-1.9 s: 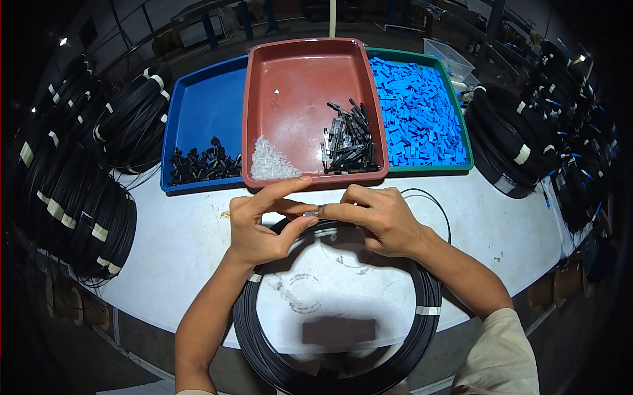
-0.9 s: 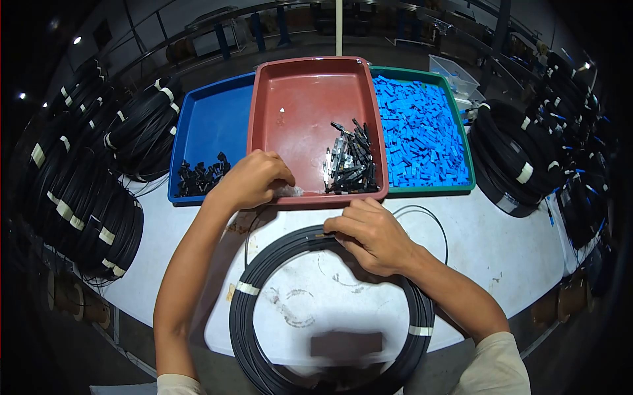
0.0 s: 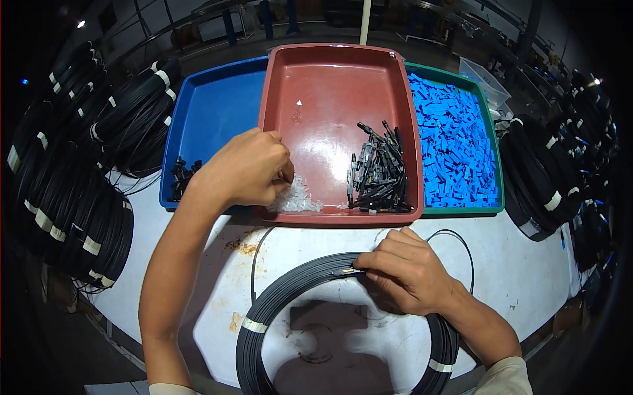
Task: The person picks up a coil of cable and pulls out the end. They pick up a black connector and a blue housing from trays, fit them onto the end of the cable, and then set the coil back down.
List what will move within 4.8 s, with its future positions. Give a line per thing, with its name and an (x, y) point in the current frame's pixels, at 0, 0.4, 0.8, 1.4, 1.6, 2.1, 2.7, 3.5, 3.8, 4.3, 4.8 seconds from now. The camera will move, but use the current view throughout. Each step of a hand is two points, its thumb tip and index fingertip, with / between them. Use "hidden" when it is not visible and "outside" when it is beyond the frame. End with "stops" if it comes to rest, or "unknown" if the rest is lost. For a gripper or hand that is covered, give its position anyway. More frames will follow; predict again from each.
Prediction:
black cable connector: (349, 271) (348, 272) (348, 271) (363, 233) (369, 242) (366, 245) (368, 249) (362, 272) stops
small clear dust cap: hidden hidden hidden (343, 230) (342, 235) (345, 243) (349, 249) hidden hidden hidden hidden
left hand: (272, 186)/(283, 179) (274, 194)/(278, 188) (276, 188)/(282, 182) (331, 233)/(332, 227) (334, 241)/(338, 232) (335, 248)/(337, 239) (340, 252)/(345, 243) (342, 287)/(348, 268) (342, 285)/(345, 271) (345, 290)/(340, 274) (343, 283)/(344, 272)
right hand: (370, 276)/(361, 265) (370, 276)/(361, 265) (370, 277)/(362, 265) (393, 251)/(382, 234) (396, 250)/(387, 234) (392, 252)/(382, 239) (391, 252)/(383, 240) (380, 268)/(384, 262) stops

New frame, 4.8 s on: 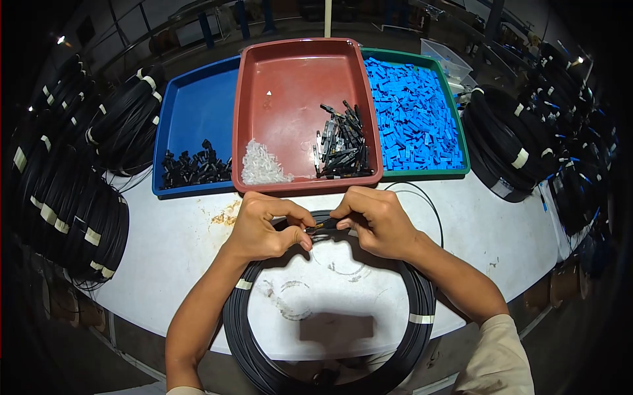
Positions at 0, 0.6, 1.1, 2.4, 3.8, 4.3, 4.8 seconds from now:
black cable connector: (324, 225) (322, 222) (321, 215) hidden (317, 227) (312, 214) (310, 218)
blue connector housing: hidden hidden hidden hidden (277, 161) (270, 203) hidden
left hand: (310, 235)/(310, 224) (307, 228)/(307, 217) (306, 246)/(297, 176) (431, 127)/(436, 126) (290, 164)/(276, 153) (286, 212)/(282, 198) (298, 223)/(296, 214)
right hand: (341, 223)/(342, 216) (337, 223)/(339, 214) (333, 221)/(328, 211) (336, 239)/(314, 218) (331, 230)/(323, 219) (341, 225)/(323, 212) (336, 236)/(314, 218)

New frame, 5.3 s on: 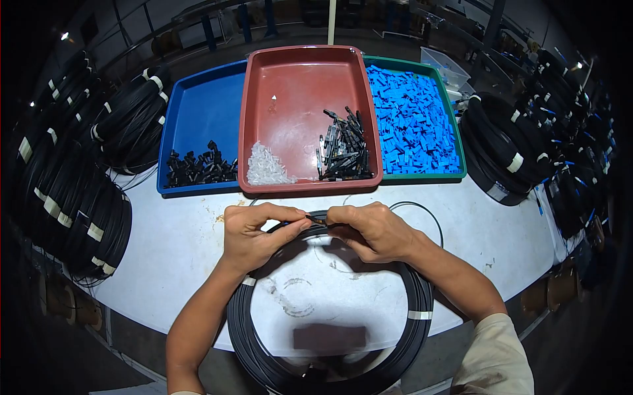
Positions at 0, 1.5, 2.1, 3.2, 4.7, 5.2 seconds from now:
black cable connector: (319, 219) (311, 215) (315, 205) (322, 215) (325, 228) (323, 227)
small clear dust cap: hidden (301, 216) (305, 205) (290, 220) (293, 236) (290, 234)
blue connector housing: hidden (278, 208) (284, 204) (301, 218) (305, 233) (303, 231)
left hand: (302, 225)/(300, 216) (291, 215)/(264, 207) (292, 213)/(272, 195) (309, 228)/(293, 201) (311, 237)/(312, 216) (306, 235)/(305, 205)
right hand: (339, 238)/(321, 219) (343, 235)/(317, 217) (349, 221)/(325, 206) (337, 223)/(334, 204) (352, 232)/(343, 225) (346, 229)/(337, 220)

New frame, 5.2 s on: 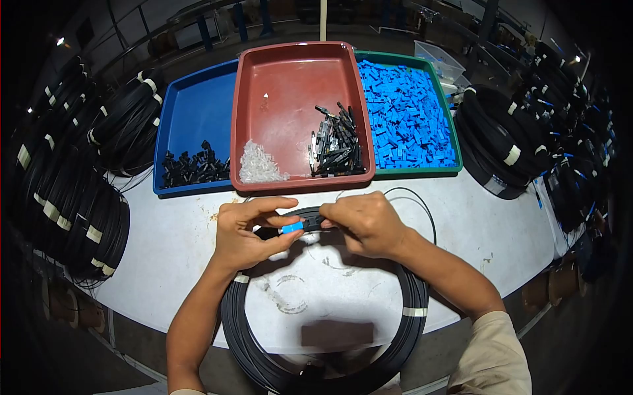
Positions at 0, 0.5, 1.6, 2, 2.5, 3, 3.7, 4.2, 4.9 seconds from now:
left hand: (296, 232)/(294, 202) (299, 229)/(299, 210) (304, 241)/(308, 233) (302, 236)/(300, 227) (301, 239)/(307, 233) (303, 246)/(306, 238) (297, 231)/(301, 223) (306, 247)/(305, 243) (300, 235)/(301, 233)
right hand: (336, 225)/(327, 216) (336, 225)/(328, 220) (331, 237)/(323, 226) (320, 233)/(320, 223) (319, 236)/(316, 227) (320, 242)/(315, 230) (322, 230)/(317, 218) (320, 239)/(315, 232) (327, 238)/(319, 222)

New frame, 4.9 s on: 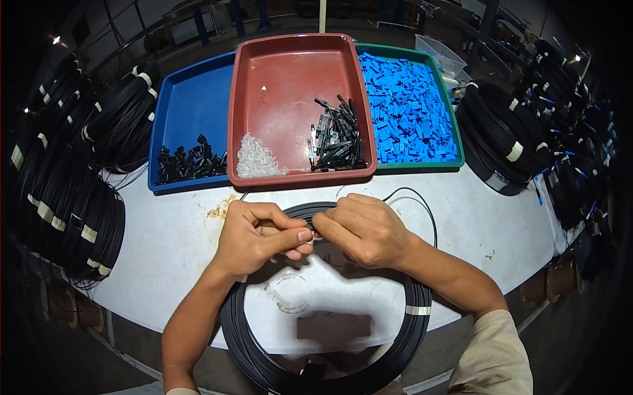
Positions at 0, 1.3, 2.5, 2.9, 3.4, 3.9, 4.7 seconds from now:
left hand: (302, 233)/(302, 230) (301, 246)/(306, 236) (299, 238)/(300, 229) (303, 246)/(305, 236) (299, 238)/(300, 224) (307, 242)/(310, 235) (308, 240)/(305, 233)

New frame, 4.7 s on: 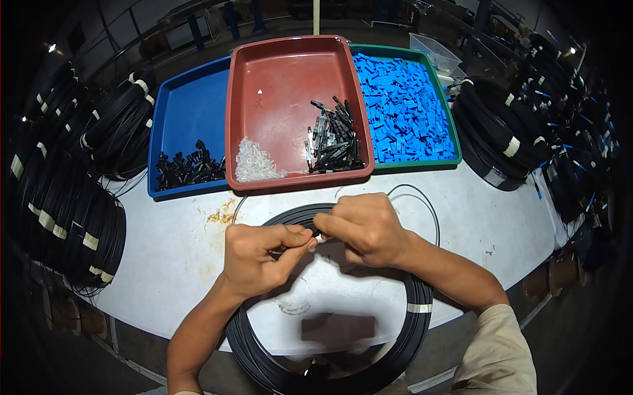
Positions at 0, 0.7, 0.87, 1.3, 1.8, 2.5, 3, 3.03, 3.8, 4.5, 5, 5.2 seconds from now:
black cable connector: (315, 231) (313, 223) (311, 226) (314, 231) (314, 233) (311, 229) (312, 230) (312, 229) (312, 228) (310, 225) (310, 217) (311, 216)
left hand: (308, 242)/(304, 235) (301, 234)/(300, 229) (305, 239)/(304, 232) (304, 243)/(306, 239) (307, 242)/(309, 238) (304, 240)/(305, 237) (300, 239)/(301, 243) (297, 240)/(299, 243) (296, 241)/(305, 236) (299, 234)/(296, 219) (295, 226)/(293, 213) (296, 227)/(294, 214)
right hand: (335, 234)/(323, 223) (322, 232)/(318, 216) (332, 235)/(323, 216) (325, 240)/(314, 226) (336, 242)/(327, 225) (334, 237)/(323, 221) (316, 233)/(310, 224) (318, 233)/(311, 222) (321, 234)/(315, 221) (332, 234)/(321, 217) (327, 219)/(325, 206) (321, 219)/(323, 206)

